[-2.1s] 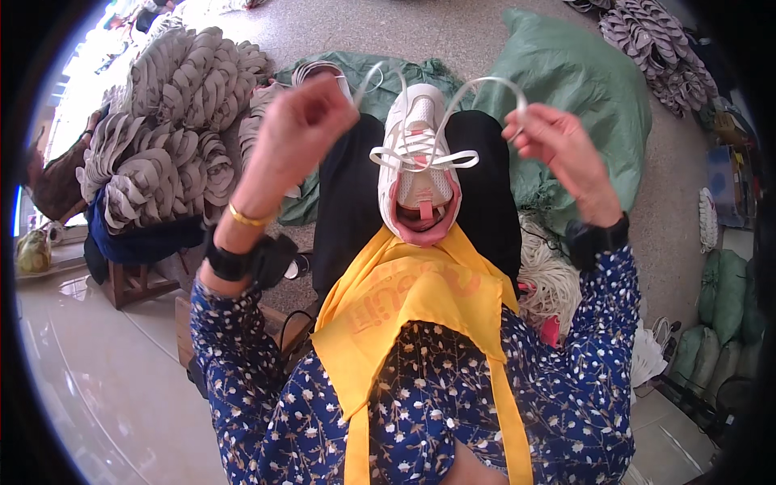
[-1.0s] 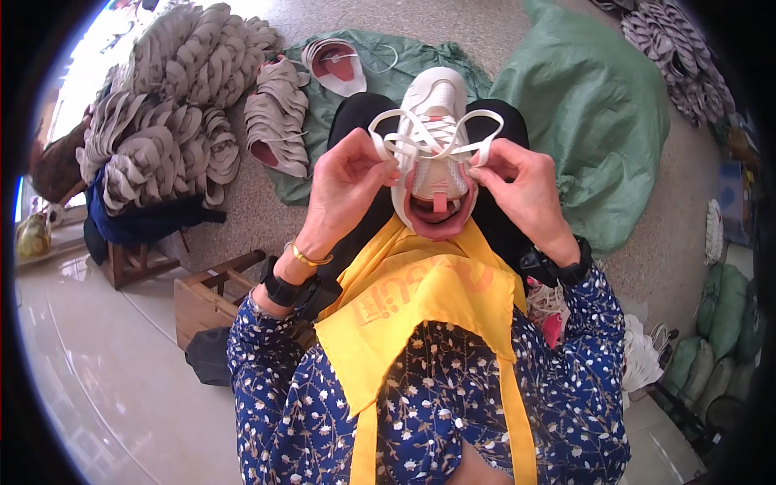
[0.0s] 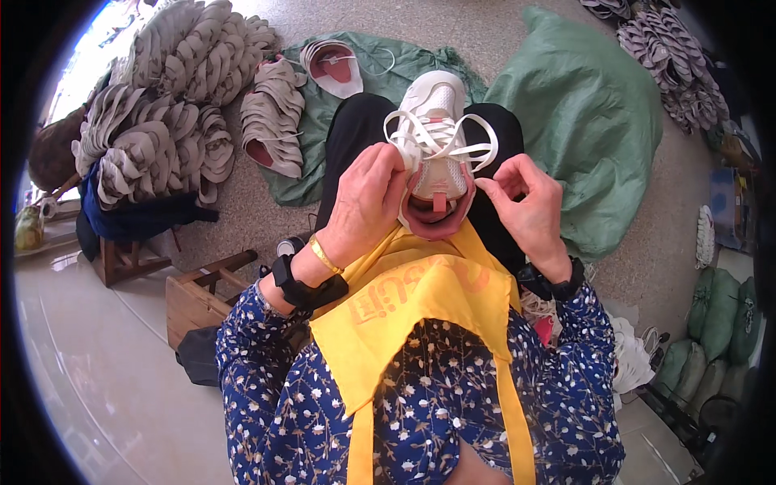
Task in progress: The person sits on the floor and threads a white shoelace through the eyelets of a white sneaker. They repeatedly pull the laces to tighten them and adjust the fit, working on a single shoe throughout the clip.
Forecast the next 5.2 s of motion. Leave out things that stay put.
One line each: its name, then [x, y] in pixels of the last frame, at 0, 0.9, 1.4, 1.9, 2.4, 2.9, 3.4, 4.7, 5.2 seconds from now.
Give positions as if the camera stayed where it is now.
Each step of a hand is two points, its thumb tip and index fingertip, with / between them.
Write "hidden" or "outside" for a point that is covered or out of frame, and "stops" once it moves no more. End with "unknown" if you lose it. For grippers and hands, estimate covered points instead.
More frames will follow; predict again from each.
white and pink sneaker upper: [434, 158] [436, 156] [437, 154] [431, 144] [435, 156] [436, 156] [434, 156] [424, 151] [388, 137]
white shoelace: [434, 143] [437, 141] [438, 142] [431, 137] [435, 146] [439, 146] [436, 153] [421, 138] [347, 94]
left hand: [406, 176]/[397, 168] [400, 175]/[403, 163] [402, 176]/[403, 163] [401, 174]/[398, 163] [402, 172]/[400, 164] [412, 168]/[397, 166] [378, 150]/[375, 154] [420, 228]/[409, 218] [365, 216]/[355, 184]
right hand: [483, 182]/[498, 177] [482, 187]/[479, 179] [425, 231]/[428, 221] [421, 176]/[420, 168] [481, 228]/[485, 229] [480, 164]/[478, 166] [503, 171]/[505, 165] [466, 163]/[471, 158] [443, 221]/[447, 192]

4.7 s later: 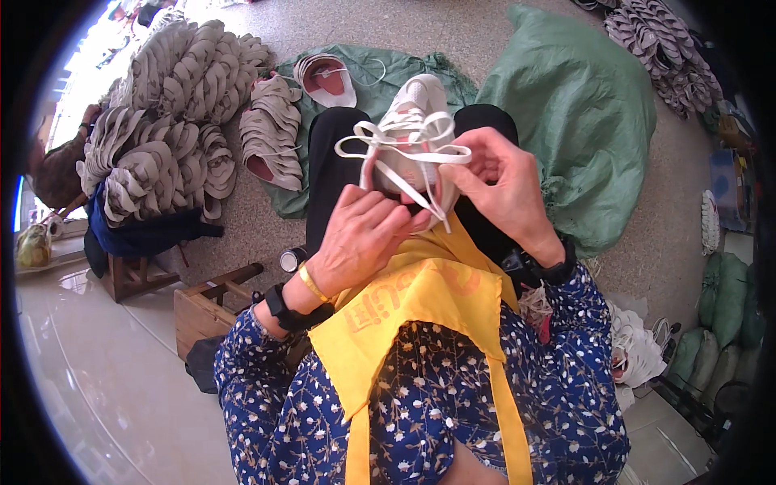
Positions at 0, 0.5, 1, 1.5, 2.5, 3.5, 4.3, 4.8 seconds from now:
white and pink sneaker upper: [410, 155] [375, 144] [391, 158] [396, 160] [418, 67] [431, 84] [458, 108] [463, 97]
white shoelace: [406, 143] [332, 106] [352, 139] [361, 156] [437, 22] [455, 93] [484, 116] [485, 107]
left hand: [412, 230]/[400, 222] [358, 222]/[346, 191] [369, 241]/[364, 210] [382, 249]/[382, 226] [341, 65]/[375, 52] [435, 93]/[430, 78] [426, 106]/[421, 104] [381, 100]/[377, 97]
right hand: [451, 163]/[456, 159] [436, 222]/[437, 194] [428, 185]/[458, 132] [446, 162]/[428, 158] [511, 76]/[456, 54] [471, 145]/[471, 142] [469, 140]/[471, 130] [469, 111]/[467, 97]

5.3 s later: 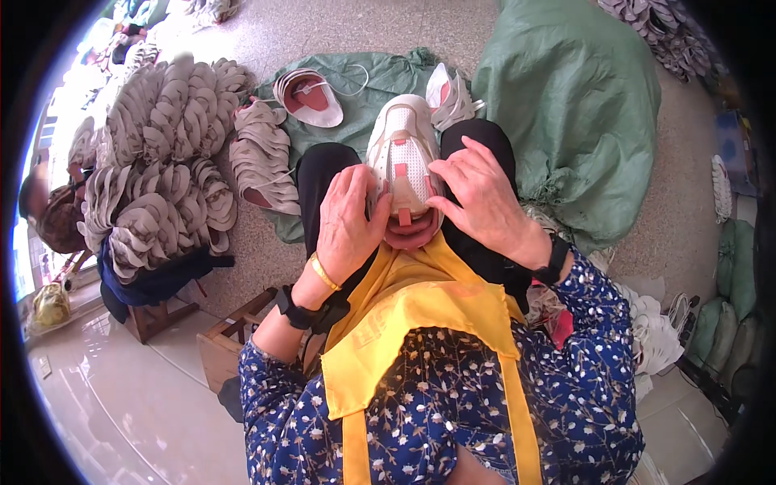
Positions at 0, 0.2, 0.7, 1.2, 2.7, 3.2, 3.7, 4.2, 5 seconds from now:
white shoelace: hidden hidden hidden hidden [566, 205] [461, 176] [487, 175] [508, 181] [436, 190]
left hand: [381, 195]/[374, 177] [381, 188]/[372, 182] [385, 188]/[382, 182] [383, 195]/[378, 182] [380, 185]/[374, 174] [451, 160]/[459, 157] [382, 159]/[391, 168] [400, 170]/[396, 194] [424, 202]/[413, 209]
right hand: [436, 202]/[434, 169] [428, 213]/[417, 184] [437, 200]/[434, 194] [554, 214]/[553, 208] [573, 194]/[569, 199] [477, 177]/[475, 170] [553, 181]/[552, 181] [577, 186]/[578, 186] [443, 202]/[437, 189]

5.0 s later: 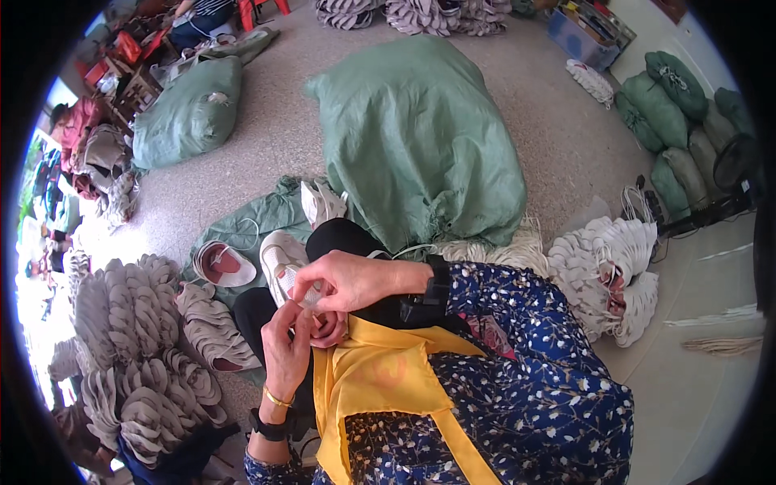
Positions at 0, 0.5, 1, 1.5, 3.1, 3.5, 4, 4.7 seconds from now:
white and pink sneaker upper: [297, 281] [297, 281] [297, 281] [295, 296] [299, 304] [297, 304] stops
white shoelace: [308, 299] [298, 305] [303, 305] [307, 305] [288, 283] stops
left hand: [307, 312]/[305, 320] [295, 306]/[281, 312] [292, 311]/[280, 309] [289, 314]/[280, 320] [284, 288]/[271, 298] [282, 288]/[271, 298] [285, 285]/[271, 294] [281, 292]/[270, 299]
right hand: [314, 306]/[305, 299] [312, 295]/[310, 293] [313, 300]/[312, 295] [309, 306]/[314, 299] [292, 276]/[294, 274] stops

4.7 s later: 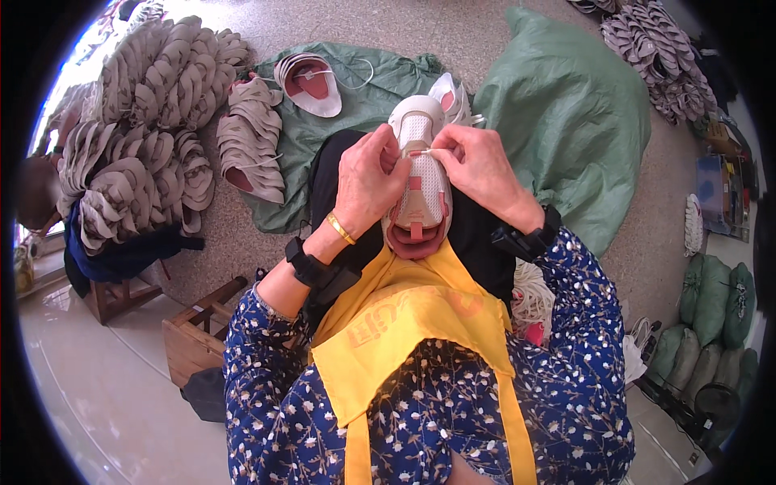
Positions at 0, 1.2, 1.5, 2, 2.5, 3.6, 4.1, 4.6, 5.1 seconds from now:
left hand: [406, 156]/[391, 154] [379, 146]/[377, 142] [324, 162]/[318, 159] [342, 158]/[344, 148] [238, 166]/[237, 163] [123, 220]/[122, 221] [114, 231]/[113, 231] [98, 231]/[96, 231] [166, 209]/[166, 209]
right hand: [431, 148]/[437, 146] [446, 156]/[446, 145] [464, 164]/[461, 148] [483, 151]/[476, 143] [544, 170]/[538, 165] [637, 220]/[634, 215] [639, 218]/[636, 223] [642, 201]/[639, 207] [624, 186]/[617, 185]

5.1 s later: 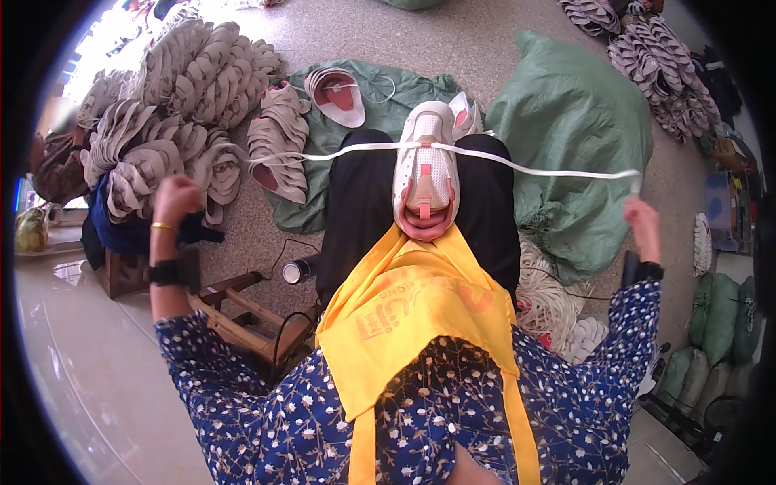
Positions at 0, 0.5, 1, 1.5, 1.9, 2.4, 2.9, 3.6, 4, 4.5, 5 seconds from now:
white shoelace: [424, 145] [423, 146] [423, 147] [424, 149] [425, 149] [425, 148] [424, 148] [427, 146] [432, 148] [436, 153] [438, 155]
left hand: [187, 199]/[187, 199] [379, 188]/[372, 190] [394, 156]/[390, 156] [397, 152]/[393, 155] [402, 143]/[398, 146] [401, 152]/[397, 148] [405, 148]/[395, 146] [418, 153]/[403, 146] [436, 159]/[412, 140] stops
right hand: [626, 191]/[619, 191] [460, 160]/[457, 155] [447, 142]/[442, 131] [446, 145]/[444, 138] [442, 148]/[443, 141] [442, 149]/[442, 141] [443, 146]/[448, 140] [444, 161]/[449, 148] [451, 157]/[449, 151] stops

